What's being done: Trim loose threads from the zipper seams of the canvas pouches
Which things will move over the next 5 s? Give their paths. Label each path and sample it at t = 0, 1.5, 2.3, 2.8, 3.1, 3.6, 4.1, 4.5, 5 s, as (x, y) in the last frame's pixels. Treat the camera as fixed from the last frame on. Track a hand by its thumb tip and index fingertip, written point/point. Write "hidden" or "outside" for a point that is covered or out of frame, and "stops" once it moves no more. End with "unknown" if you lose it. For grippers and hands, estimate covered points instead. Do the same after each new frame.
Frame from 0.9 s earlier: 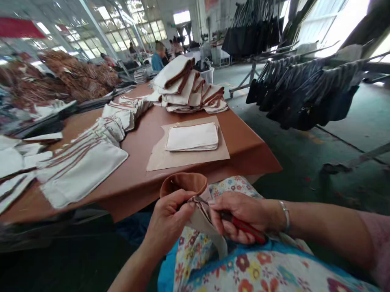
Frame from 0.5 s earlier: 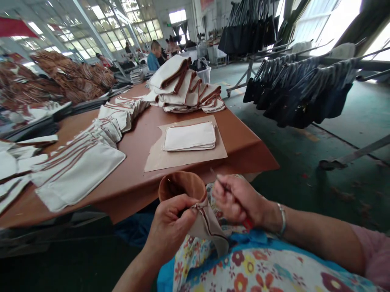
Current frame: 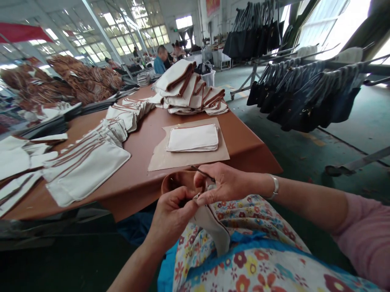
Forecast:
red-handled thread snips: (208, 177) (210, 179) (215, 150) (158, 140) (190, 136) (221, 132) (219, 131) (218, 127) (214, 131)
cream canvas pouch with brown zipper: (204, 213) (209, 211) (210, 208) (183, 175) (142, 80) (173, 74) stops
cream canvas pouch with brown zipper: (193, 136) (193, 136) (193, 136) (193, 136) (193, 136) (193, 136) (189, 139) (195, 133) (194, 150)
left hand: (203, 202)/(199, 205) (202, 197)/(198, 204) (194, 190)/(192, 202) unknown
right hand: (200, 207)/(199, 189) (207, 196)/(209, 196) (201, 173)/(195, 159) (154, 155)/(159, 152) (154, 54)/(162, 65) (215, 125)/(214, 128) (217, 132)/(214, 131) (215, 128)/(214, 134) (211, 137)/(213, 135)

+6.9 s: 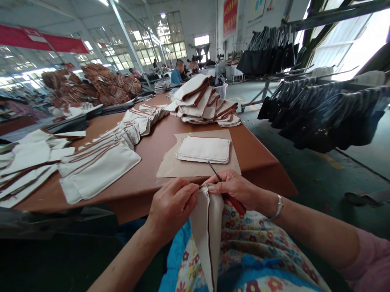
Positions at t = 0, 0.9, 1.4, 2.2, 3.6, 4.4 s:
red-handled thread snips: (227, 193) (218, 182) (217, 179) (215, 179) (216, 182) (226, 200)
cream canvas pouch with brown zipper: (207, 231) (211, 234) (211, 235) (211, 235) (213, 235) (215, 242)
left hand: (195, 192)/(199, 188) (195, 194)/(197, 197) (207, 197)/(206, 200) (204, 193)/(202, 200) (204, 192)/(204, 202) (210, 201)/(207, 211)
right hand: (209, 190)/(204, 191) (211, 199)/(209, 195) (209, 193)/(209, 193) (203, 193)/(207, 192) (211, 194)/(207, 194) (216, 204)/(214, 202)

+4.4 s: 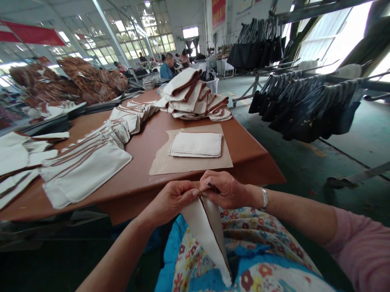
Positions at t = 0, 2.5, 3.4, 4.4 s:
red-handled thread snips: (215, 190) (202, 177) (206, 175) (210, 172)
cream canvas pouch with brown zipper: (207, 230) (196, 224) (201, 223) (200, 222)
left hand: (200, 192)/(197, 202) (194, 211)/(190, 200) (198, 190)/(195, 198) (200, 193)/(194, 203)
right hand: (206, 194)/(204, 193) (195, 197)/(195, 192) (198, 192)/(200, 190) (203, 181)/(204, 190)

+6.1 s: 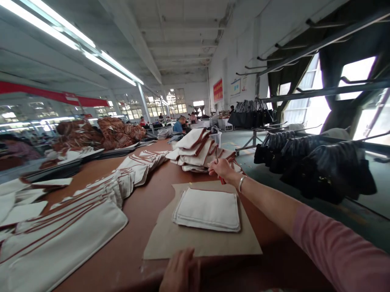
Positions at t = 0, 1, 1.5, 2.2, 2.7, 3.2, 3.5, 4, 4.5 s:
red-handled thread snips: (220, 174) (264, 221) (230, 210) (230, 259) outside outside outside outside outside
cream canvas pouch with brown zipper: (207, 208) (210, 201) (210, 224) outside outside outside outside outside outside
right hand: (209, 161)/(211, 166) (255, 208)/(250, 212) (231, 218)/(229, 214) (213, 249)/(205, 256) outside outside outside outside outside

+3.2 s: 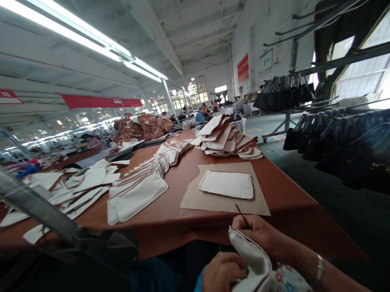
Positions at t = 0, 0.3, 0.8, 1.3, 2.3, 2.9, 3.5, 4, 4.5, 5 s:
red-handled thread snips: (245, 220) (245, 211) (248, 209) (249, 210) (251, 209) (263, 235) (263, 216) (257, 195) (246, 212) (243, 216)
cream canvas pouch with brown zipper: (251, 261) (239, 265) (252, 274) (249, 269) (258, 283) (262, 286) (275, 289) (265, 284) (255, 289) (236, 285)
left hand: (242, 289)/(242, 277) (229, 224)/(233, 212) (237, 228)/(235, 231) (236, 222)/(235, 231) (242, 226)/(239, 234) (245, 227)/(239, 238) (250, 230)/(240, 240) (245, 242)/(239, 247) (230, 245)/(228, 246) (233, 236)/(232, 240)
right hand: (237, 235)/(242, 238) (234, 225)/(240, 227) (242, 228)/(240, 225) (241, 217)/(245, 224) (244, 227)/(244, 228) (253, 235)/(249, 237) (253, 233)/(260, 238) (247, 198)/(242, 208) (249, 239)/(237, 229) (238, 230)/(237, 229)

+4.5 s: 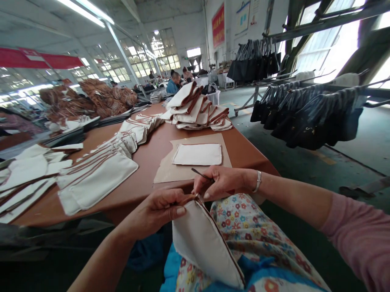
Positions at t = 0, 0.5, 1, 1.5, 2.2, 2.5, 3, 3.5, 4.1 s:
red-handled thread snips: (206, 178) (204, 182) (201, 200) (210, 166) (225, 220) (226, 223) (218, 192) (230, 223) (201, 192)
cream canvas pouch with brown zipper: (204, 241) (190, 242) (192, 250) (188, 247) (191, 249) (191, 251) (207, 261) (201, 261) (192, 258)
left hand: (187, 210)/(187, 211) (192, 202)/(192, 205) (193, 207)/(189, 210) (188, 210)/(186, 207) (190, 212)/(186, 211) (190, 213)/(185, 213) (208, 238)/(202, 238) (202, 226)/(196, 226) (190, 216)/(189, 220)
right hand: (205, 201)/(197, 194) (199, 195)/(197, 194) (199, 202)/(197, 205) (202, 180)/(198, 179) (203, 211)/(215, 240) (203, 215)/(216, 240) (199, 183)/(206, 203) (206, 220)/(226, 243) (193, 216)/(192, 202)

